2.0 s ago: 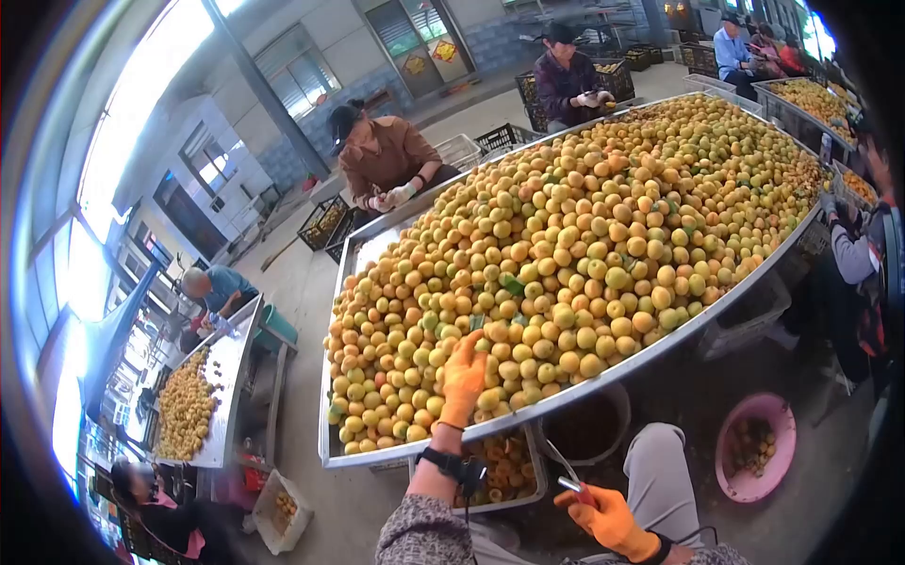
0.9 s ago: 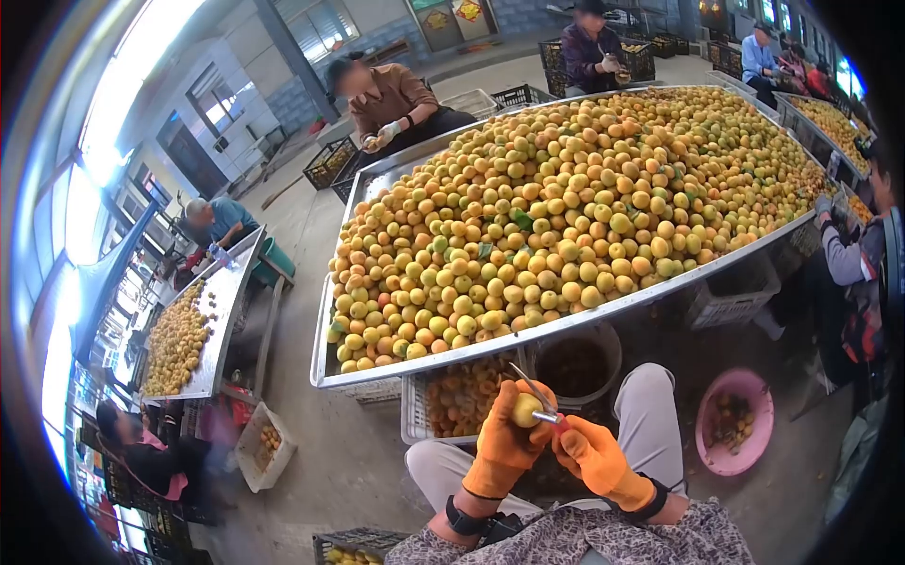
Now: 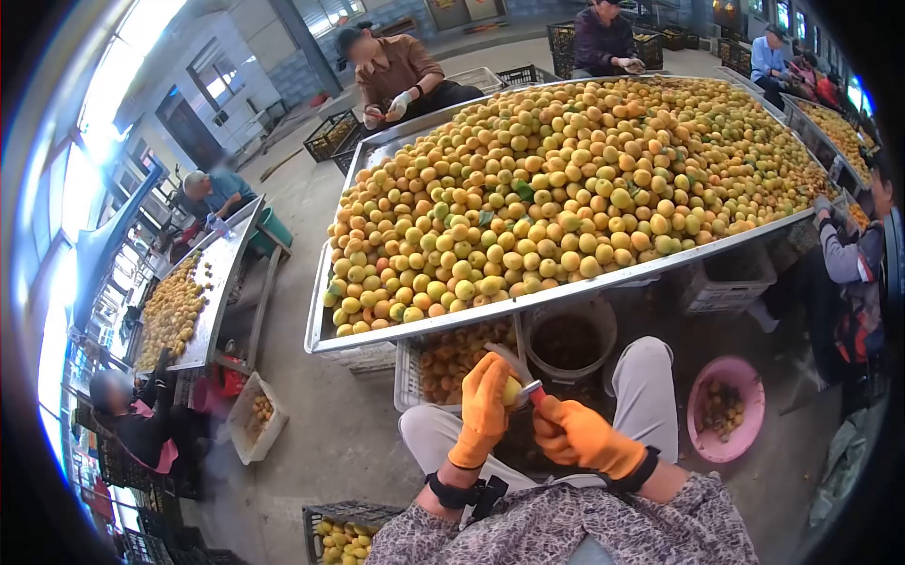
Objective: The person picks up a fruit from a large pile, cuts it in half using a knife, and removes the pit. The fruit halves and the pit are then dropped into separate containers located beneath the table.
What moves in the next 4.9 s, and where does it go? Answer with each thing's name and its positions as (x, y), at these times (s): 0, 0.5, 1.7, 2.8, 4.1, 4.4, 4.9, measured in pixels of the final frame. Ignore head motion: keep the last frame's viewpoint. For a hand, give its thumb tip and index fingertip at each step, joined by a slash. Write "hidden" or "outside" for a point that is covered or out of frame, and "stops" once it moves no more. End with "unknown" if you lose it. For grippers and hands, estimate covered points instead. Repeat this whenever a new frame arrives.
red-handled knife: (529, 390) (529, 408) (551, 444) (567, 429) (526, 404) (538, 376) (487, 353)
yellow apricot: (509, 391) (496, 389) (510, 441) (527, 419) (520, 415) (520, 406) (455, 427)
left hand: (516, 372)/(513, 371) (478, 381)/(505, 369) (518, 466)/(528, 406) (542, 450)/(536, 397) (521, 412)/(534, 387) (520, 410)/(523, 394) (431, 406)/(466, 419)
right hand: (546, 395)/(559, 431) (548, 425)/(547, 452) (545, 454)/(543, 446) (567, 440)/(567, 441) (515, 433)/(519, 396) (523, 410)/(516, 394) (473, 388)/(475, 351)

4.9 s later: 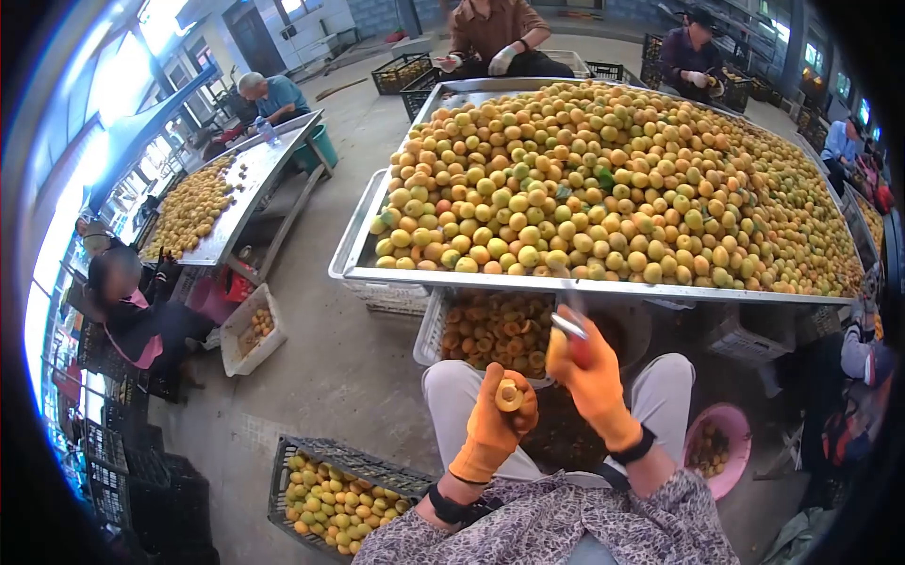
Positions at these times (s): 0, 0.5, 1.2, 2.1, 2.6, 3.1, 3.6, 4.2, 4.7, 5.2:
red-handled knife: (573, 325) (552, 375) (532, 411) (527, 434) (622, 398) (705, 384) (705, 342) (630, 349) (614, 370) (610, 362)
yellow apricot: hidden hidden hidden hidden hidden hidden (610, 217) (611, 331) (596, 360) (584, 362)
left hand: (490, 366)/(524, 389) (494, 365)/(518, 395) (536, 392)/(543, 406) (536, 407)/(537, 423) (531, 256)/(529, 247) (621, 224)/(623, 214) (612, 213)/(608, 202) (586, 305)/(627, 316) (582, 343)/(607, 355) (585, 345)/(589, 355)
right hand: (549, 358)/(558, 319) (536, 414)/(538, 383) (547, 428)/(538, 408) (549, 452)/(546, 434) (613, 416)/(619, 418) (690, 392)/(691, 399) (716, 355)/(693, 362) (645, 373)/(621, 384) (620, 392)/(606, 397) (618, 379)/(599, 404)

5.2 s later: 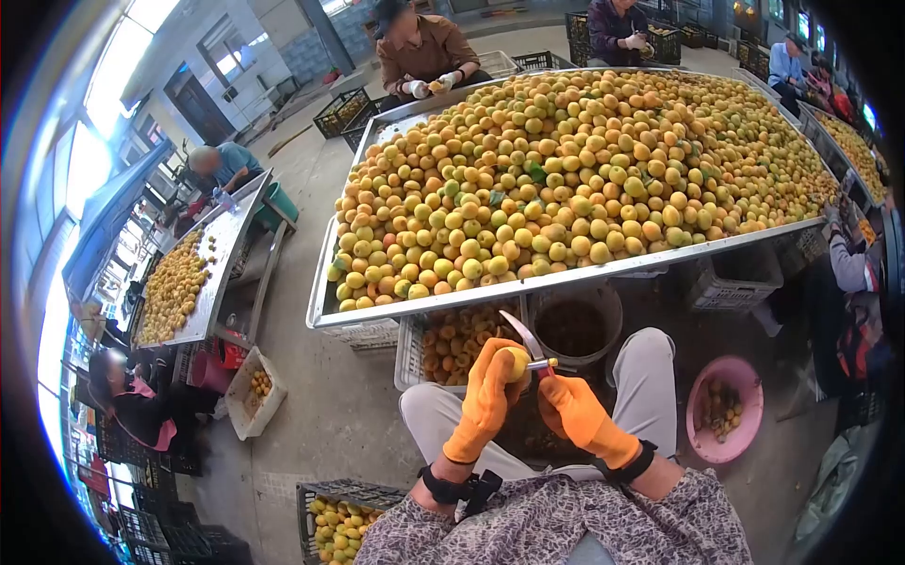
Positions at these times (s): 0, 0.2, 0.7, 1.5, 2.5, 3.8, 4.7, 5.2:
red-handled knife: (539, 360) (531, 374) (524, 390) (516, 388) (558, 438) (568, 432) (546, 367) (528, 392)
yellow apricot: (513, 364) (503, 364) (483, 364) (496, 366) (515, 422) (532, 414) (527, 382) (529, 390)
left hand: (506, 349)/(521, 357) (490, 346)/(508, 347) (459, 354)/(498, 348) (467, 369)/(511, 343) (493, 460)/(558, 389) (544, 443)/(554, 372) (505, 366)/(536, 340) (546, 397)/(547, 356)
right hand: (548, 375)/(540, 402) (551, 376)/(566, 417) (548, 403)/(547, 431) (533, 405)/(529, 436) (543, 439)/(527, 398) (559, 433)/(527, 413) (527, 408)/(530, 351) (520, 412)/(521, 367)

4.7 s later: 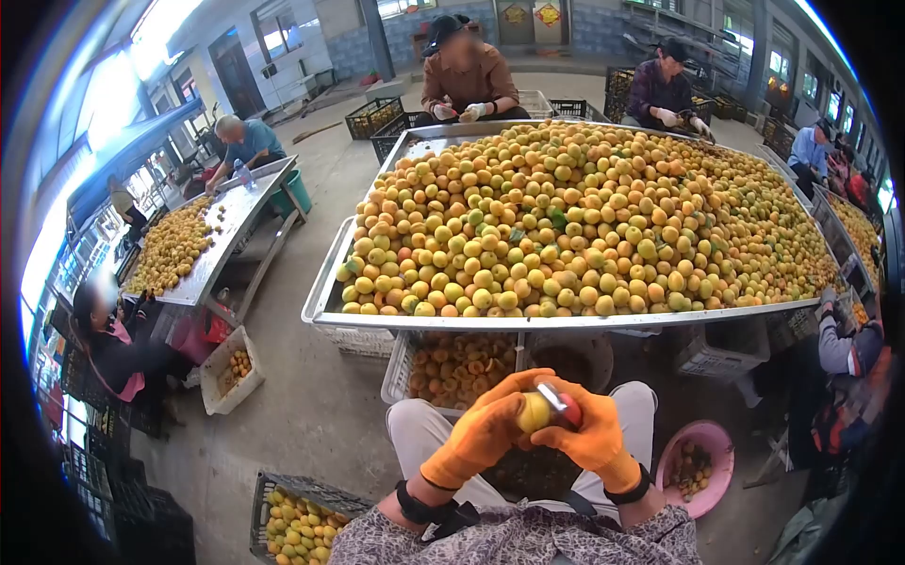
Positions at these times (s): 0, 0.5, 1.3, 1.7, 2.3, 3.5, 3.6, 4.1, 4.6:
red-handled knife: (554, 400) (532, 420) (562, 385) (494, 394) (451, 454) (593, 420) (602, 412) (596, 403) (595, 403)
yellow apricot: (534, 411) (533, 419) (461, 418) (444, 424) hidden hidden hidden hidden hidden
left hand: (519, 392)/(546, 374) (547, 428)/(554, 390) (434, 386)/(475, 403) (422, 391)/(451, 419) (453, 422)/(467, 446) (504, 273)/(507, 265) (506, 273)/(508, 264) (507, 283)/(510, 263) (481, 264)/(472, 252)
right hand: (531, 435)/(542, 383) (520, 438)/(530, 396) (533, 407)/(518, 384) (472, 428)/(471, 403) (473, 458)/(459, 443) (583, 435)/(577, 428) (594, 430)/(588, 424) (587, 421)/(578, 419) (585, 422)/(578, 418)

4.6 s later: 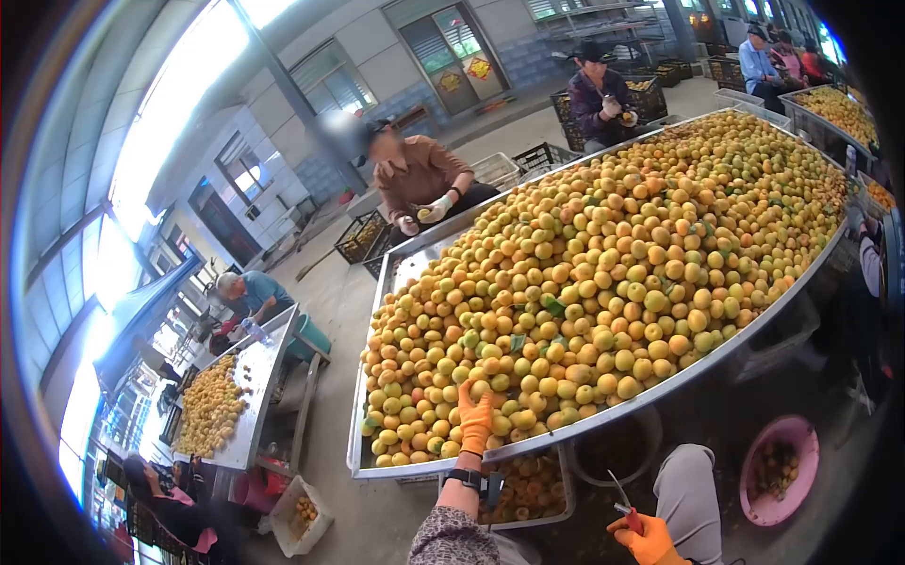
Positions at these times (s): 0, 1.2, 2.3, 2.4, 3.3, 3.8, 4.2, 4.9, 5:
red-handled knife: (628, 510) (632, 493) (543, 543) (544, 546) (561, 544) (553, 548) (555, 553) outside outside
yellow apricot: hidden hidden (511, 527) (513, 529) (523, 550) (519, 542) (512, 544) outside outside
left hand: (488, 390)/(476, 380) (502, 401)/(508, 397) (482, 539)/(525, 501) (482, 541)/(528, 505) (510, 563)/(537, 524) (512, 550)/(529, 513) (486, 555)/(529, 517) outside/(530, 548) outside/(544, 556)
right hand: (619, 533)/(612, 529) (621, 520)/(614, 519) (554, 564)/(555, 563) outside/(555, 564) outside/(559, 554) (571, 554)/outside outside outside outside

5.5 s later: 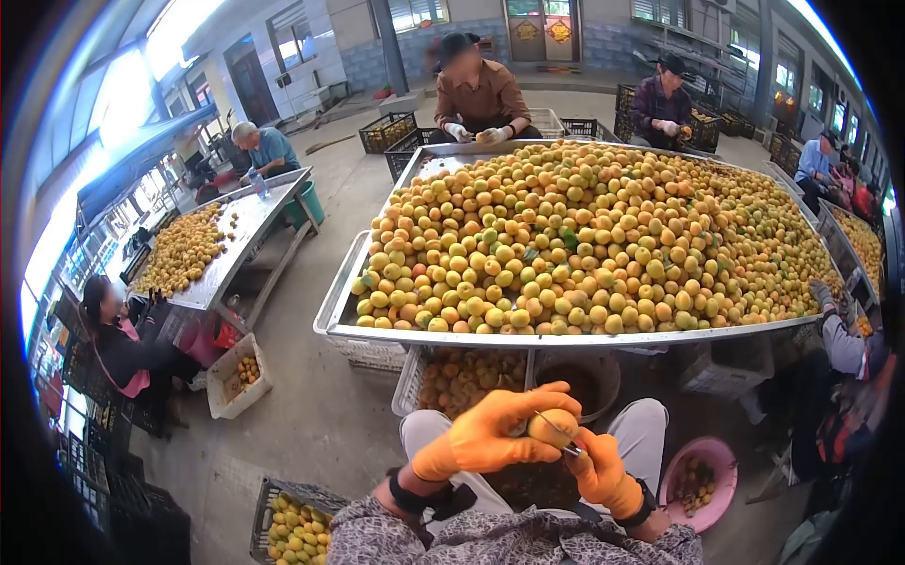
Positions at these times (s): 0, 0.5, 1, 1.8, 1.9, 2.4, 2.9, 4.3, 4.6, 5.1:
red-handled knife: (570, 448) (574, 437) (580, 427) (530, 406) (528, 411) (548, 390) (569, 382) (502, 450) (511, 452) (510, 449)
yellow apricot: (553, 428) (557, 418) (559, 402) (547, 405) (545, 405) (540, 406) (487, 414) hidden hidden hidden
left hand: (556, 464)/(574, 409) (558, 442)/(576, 392) (569, 417)/(575, 377) (534, 417)/(542, 403) (533, 433)/(532, 406) (542, 398)/(542, 383) (468, 394)/(499, 408) (487, 410)/(513, 441) (502, 416)/(527, 439) (510, 415)/(528, 436)
right hand: (564, 454)/(570, 457) (570, 444)/(574, 447) (575, 434)/(577, 436) (532, 438)/(536, 397) (526, 436)/(535, 396) (536, 415)/(537, 395) (565, 404)/(533, 404) (514, 460)/(505, 436) (522, 460)/(514, 439) (526, 456)/(523, 434)

